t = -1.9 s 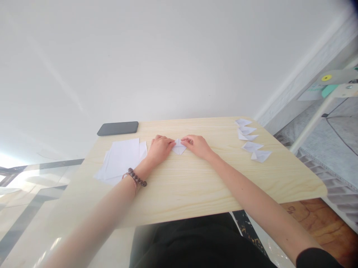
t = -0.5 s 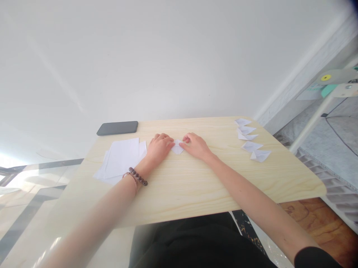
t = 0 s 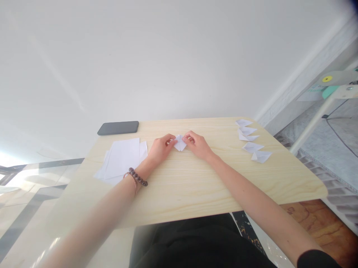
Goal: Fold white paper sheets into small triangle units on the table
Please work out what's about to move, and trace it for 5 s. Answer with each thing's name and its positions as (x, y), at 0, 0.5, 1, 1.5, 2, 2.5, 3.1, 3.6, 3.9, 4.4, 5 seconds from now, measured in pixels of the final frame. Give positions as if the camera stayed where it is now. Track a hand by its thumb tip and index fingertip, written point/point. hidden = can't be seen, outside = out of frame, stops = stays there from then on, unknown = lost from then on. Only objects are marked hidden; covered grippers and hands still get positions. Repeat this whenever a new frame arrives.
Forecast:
small folded white paper: (180, 143) (179, 146) (179, 147) (178, 149) (178, 152) (180, 146) (180, 142) (177, 151) (176, 151) (175, 152) (175, 142)
right hand: (185, 139)/(185, 142) (182, 143)/(183, 146) (183, 142)/(186, 149) (182, 144)/(186, 151) (182, 146)/(185, 152) (183, 140)/(190, 149) (186, 137)/(192, 148) (182, 145)/(191, 152) (182, 145)/(190, 153) (180, 146)/(189, 154) (181, 146)/(186, 153)

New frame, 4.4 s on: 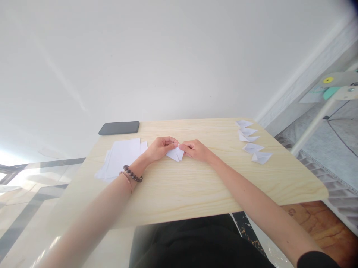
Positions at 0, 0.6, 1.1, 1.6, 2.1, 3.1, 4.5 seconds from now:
small folded white paper: (176, 153) (175, 142) (175, 148) (177, 139) (178, 144) stops
right hand: (180, 147)/(189, 154) (181, 147)/(186, 154) (182, 148)/(188, 154) (184, 142)/(182, 137) (184, 148)/(182, 147) (183, 142)/(183, 145) (183, 147)/(179, 143)

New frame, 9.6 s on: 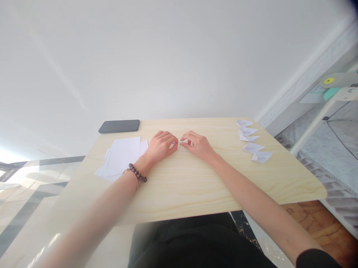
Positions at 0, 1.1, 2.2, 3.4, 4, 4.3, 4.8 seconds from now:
right hand: (182, 144)/(182, 143) (182, 142)/(182, 143) (185, 144)/(186, 145) (183, 142)/(181, 144) (182, 144)/(183, 150) stops

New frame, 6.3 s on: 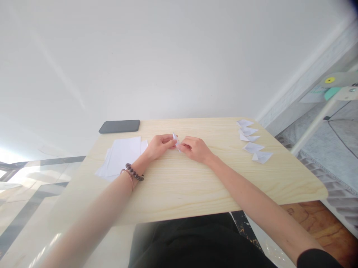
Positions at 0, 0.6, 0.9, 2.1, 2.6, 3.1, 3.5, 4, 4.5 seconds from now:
left hand: (177, 141)/(180, 140) (178, 143)/(181, 140) (180, 145)/(181, 142) (178, 142)/(172, 147) (175, 143)/(180, 144) (178, 139)/(178, 142) (179, 141)/(179, 140) (180, 144)/(179, 142) (180, 146)/(179, 146)
right hand: (180, 147)/(184, 151) (181, 146)/(181, 143) (182, 143)/(182, 142) (183, 141)/(182, 139) (185, 141)/(182, 142) (186, 142)/(182, 142) (182, 142)/(181, 143) (182, 142)/(182, 144) (182, 143)/(184, 145)

